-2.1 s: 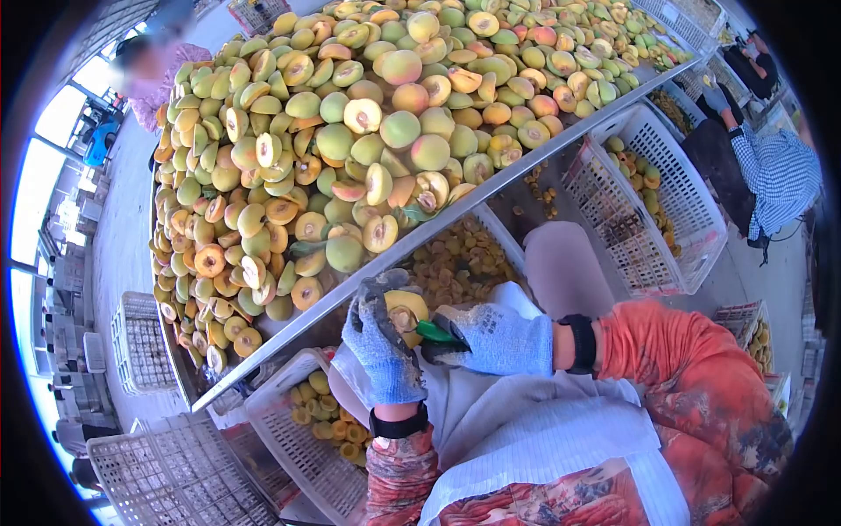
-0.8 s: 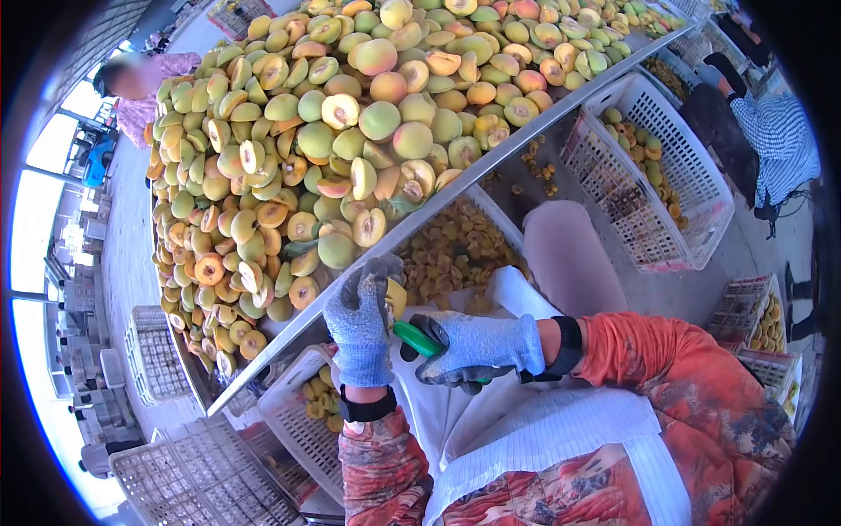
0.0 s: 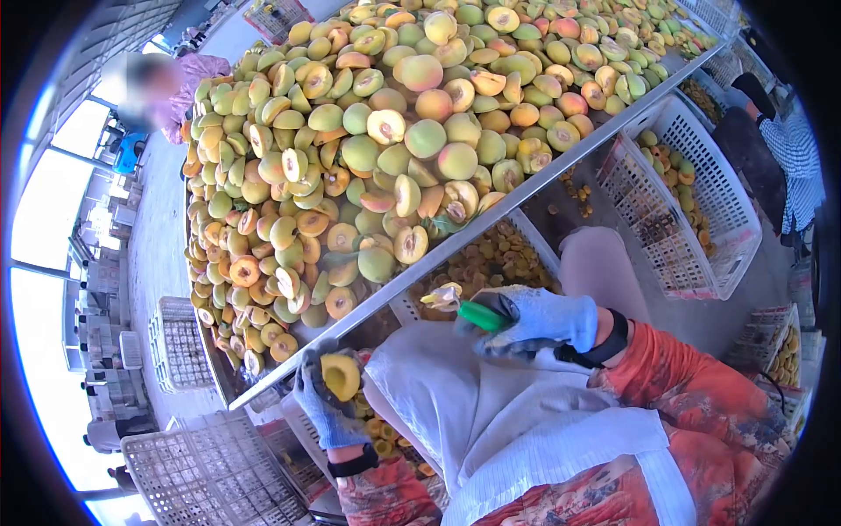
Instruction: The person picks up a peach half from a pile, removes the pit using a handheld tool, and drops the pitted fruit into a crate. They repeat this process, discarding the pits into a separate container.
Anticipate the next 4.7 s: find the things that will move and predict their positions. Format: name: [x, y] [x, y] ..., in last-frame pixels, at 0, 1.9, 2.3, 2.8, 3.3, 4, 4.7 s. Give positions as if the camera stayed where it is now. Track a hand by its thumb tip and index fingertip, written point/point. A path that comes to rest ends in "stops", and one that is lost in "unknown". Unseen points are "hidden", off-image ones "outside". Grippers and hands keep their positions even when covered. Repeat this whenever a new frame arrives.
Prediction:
green-handled pitting tool: [478, 314] hidden hidden hidden hidden [495, 349] [460, 355]
yellow peach half: hidden hidden hidden hidden hidden [489, 331] [433, 340]

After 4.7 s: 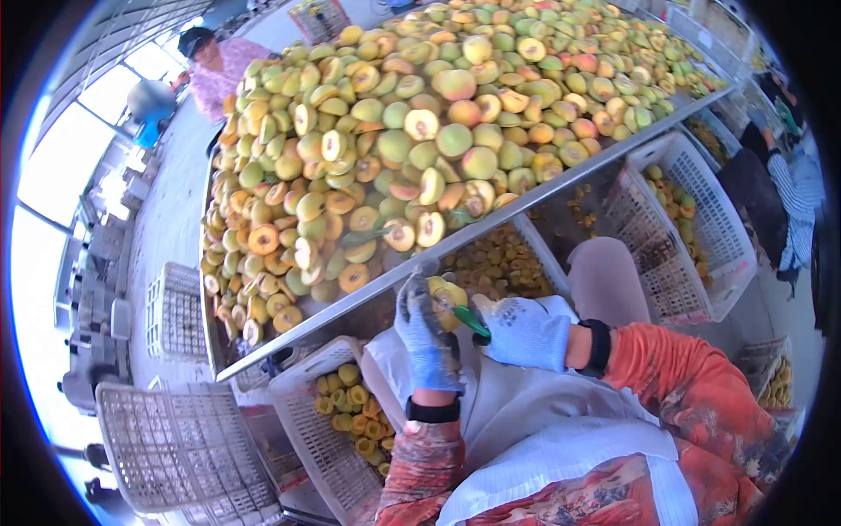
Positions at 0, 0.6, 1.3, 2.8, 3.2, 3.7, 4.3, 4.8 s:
green-handled pitting tool: [469, 320] [457, 356] [478, 342] [474, 302] [519, 293] [523, 288] [526, 272] [514, 281]
yellow peach half: [445, 302] [438, 319] [459, 315] [462, 279] hidden hidden hidden hidden
yellow peach half: [399, 235] [399, 235] [399, 235] [399, 235] [399, 235] [428, 250] [476, 276] [492, 331]
left hand: [417, 286]/[427, 271] [422, 309]/[409, 291] [445, 295]/[447, 282] [436, 254]/[456, 241] [340, 330]/[332, 317] [410, 241]/[381, 221] [474, 281]/[460, 232] [501, 333]/[465, 278]
right hand: [476, 343]/[478, 311] [464, 390]/[447, 367] [482, 383]/[470, 368] [502, 328]/[482, 291] [519, 313]/[514, 286] [524, 312]/[521, 272] [523, 299]/[523, 257] [513, 301]/[513, 267]

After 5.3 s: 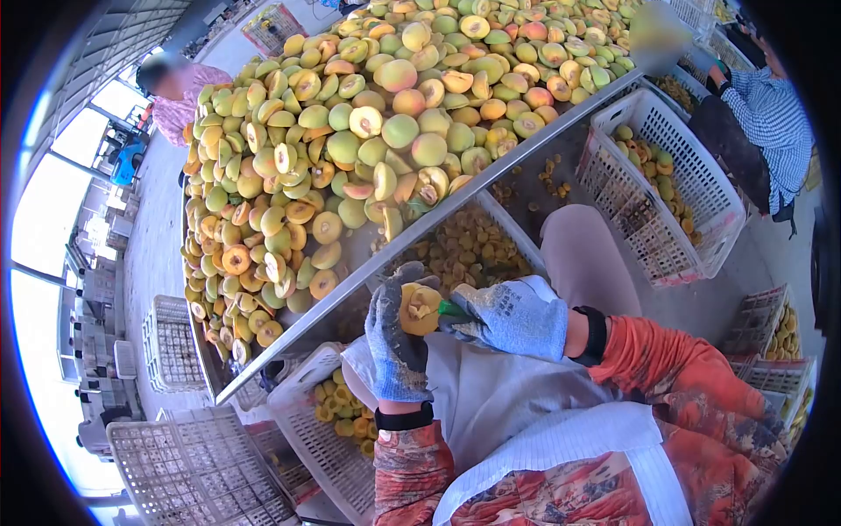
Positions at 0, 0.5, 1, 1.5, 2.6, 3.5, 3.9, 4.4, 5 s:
green-handled pitting tool: [449, 309] [451, 333] [472, 315] [439, 335] [477, 271] [406, 334] [415, 351] [416, 340] [427, 333]
yellow peach half: [419, 308] [436, 334] [453, 291] [424, 305] hidden hidden hidden hidden hidden
yellow peach half: [326, 255] [326, 255] [326, 255] [326, 255] hidden [373, 334] [383, 353] [385, 325] [396, 311]
left hand: [382, 288]/[403, 271] [417, 312]/[425, 293] [431, 273]/[428, 259] [403, 279]/[406, 272] [342, 257]/[311, 238] [337, 326]/[355, 298] [349, 334]/[358, 312] [364, 312]/[347, 295] [370, 288]/[367, 277]
right hand: [458, 331]/[463, 301] [458, 352]/[456, 328] [476, 330]/[472, 302] [448, 364]/[431, 338] [480, 293]/[482, 271] [432, 344]/[402, 304] [441, 368]/[414, 329] [426, 363]/[413, 342] [440, 360]/[419, 332]

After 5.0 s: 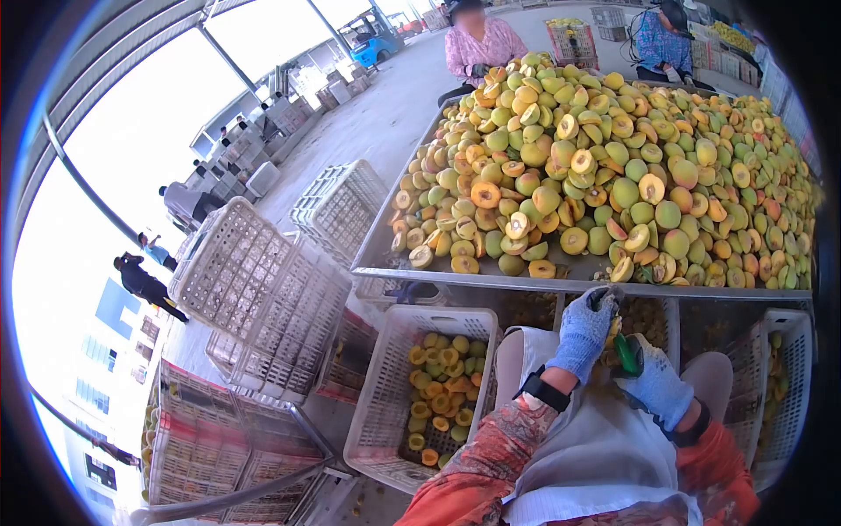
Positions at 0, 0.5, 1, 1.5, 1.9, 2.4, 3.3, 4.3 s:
green-handled pitting tool: [626, 354] [638, 358] [666, 333] [634, 320] [658, 332] [671, 333] [624, 328] [631, 354]
yellow peach half: [614, 326] [635, 327] [648, 302] [625, 292] hidden hidden hidden hidden
yellow peach half: [573, 241] [573, 241] [573, 241] [573, 241] [573, 241] [577, 249] [613, 309] [638, 319]
left hand: [615, 298]/[613, 290] [635, 309]/[632, 293] [641, 267]/[649, 275] [614, 260]/[619, 265] [508, 282]/[509, 273] [579, 252]/[572, 237] [604, 279]/[614, 281] [628, 310]/[635, 286]
right hand: [616, 379]/[621, 350] [633, 386]/[632, 357] [671, 355]/[648, 336] [644, 341]/[655, 311] [652, 345]/[662, 329] [666, 346]/[672, 332] [641, 355]/[645, 317] [622, 380]/[641, 337]

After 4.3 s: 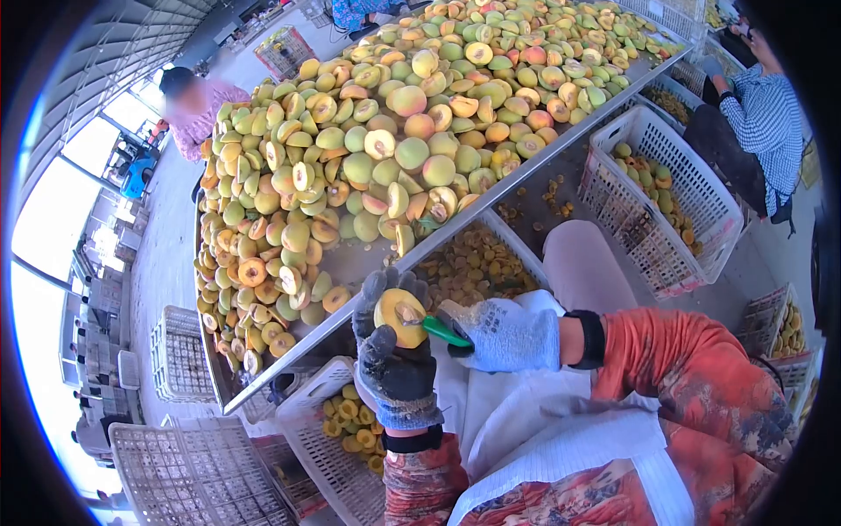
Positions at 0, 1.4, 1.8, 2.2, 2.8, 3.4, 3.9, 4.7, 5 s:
green-handled pitting tool: [444, 331] [448, 318] [460, 294] [461, 269] [477, 283] [470, 283] [412, 310] [428, 316] [441, 317]
yellow peach half: [401, 317] [415, 297] [427, 272] [433, 247] hidden hidden hidden hidden hidden
orange-yellow peach half: [336, 299] [336, 299] [336, 299] [336, 299] [336, 299] [321, 276] [378, 314] [394, 310] [405, 302]
left hand: [375, 325]/[378, 282] [388, 273]/[393, 259] [399, 237]/[418, 235] [407, 221]/[425, 211] [303, 354]/[298, 346] [321, 273]/[316, 262] [343, 301]/[364, 279] [356, 299]/[377, 268] [372, 282]/[386, 265]
right hand: [456, 360]/[442, 308] [451, 353]/[446, 342] [458, 325]/[446, 312] [462, 294]/[454, 269] [483, 294]/[486, 275] [475, 298]/[472, 277] [447, 320]/[421, 285] [456, 332]/[441, 297] [458, 327]/[439, 294]

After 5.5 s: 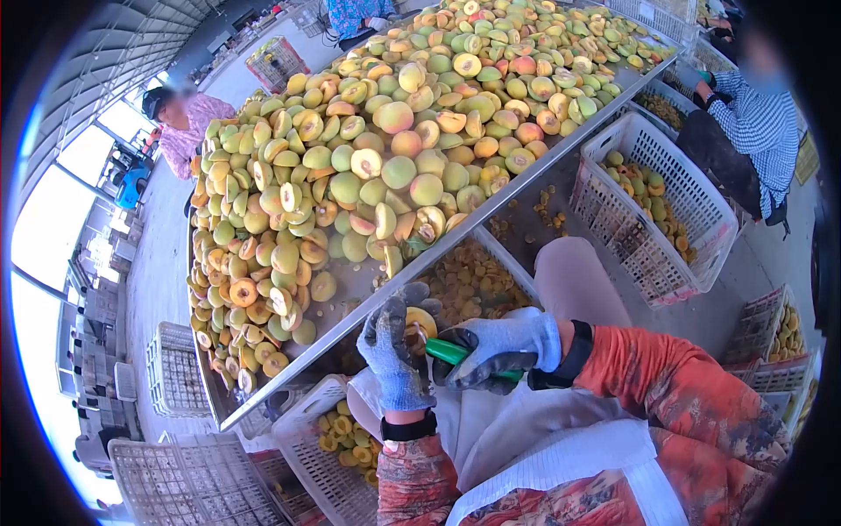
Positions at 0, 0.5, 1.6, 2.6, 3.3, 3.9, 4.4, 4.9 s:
green-handled pitting tool: [447, 351] [452, 335] [487, 278] [440, 380] [458, 368] [472, 326] [470, 279] [474, 287]
orange-yellow peach half: [419, 327] [419, 309] hidden hidden hidden hidden hidden hidden
yellow peach half: [384, 220] [384, 220] [401, 211] [401, 360] [435, 339] [432, 300] [345, 338] hidden
left hand: [393, 300]/[408, 293] [402, 286]/[421, 280] [402, 221]/[376, 200] [378, 355]/[375, 330] [415, 316]/[419, 304] [400, 282]/[413, 266] [317, 334]/[328, 316] [369, 281]/[357, 269]
right hand: [455, 381]/[456, 375] [452, 366]/[441, 363] [487, 300]/[489, 285] [440, 406]/[437, 369] [466, 400]/[460, 393] [478, 353]/[463, 351] [475, 300]/[481, 274] [480, 304]/[479, 276]

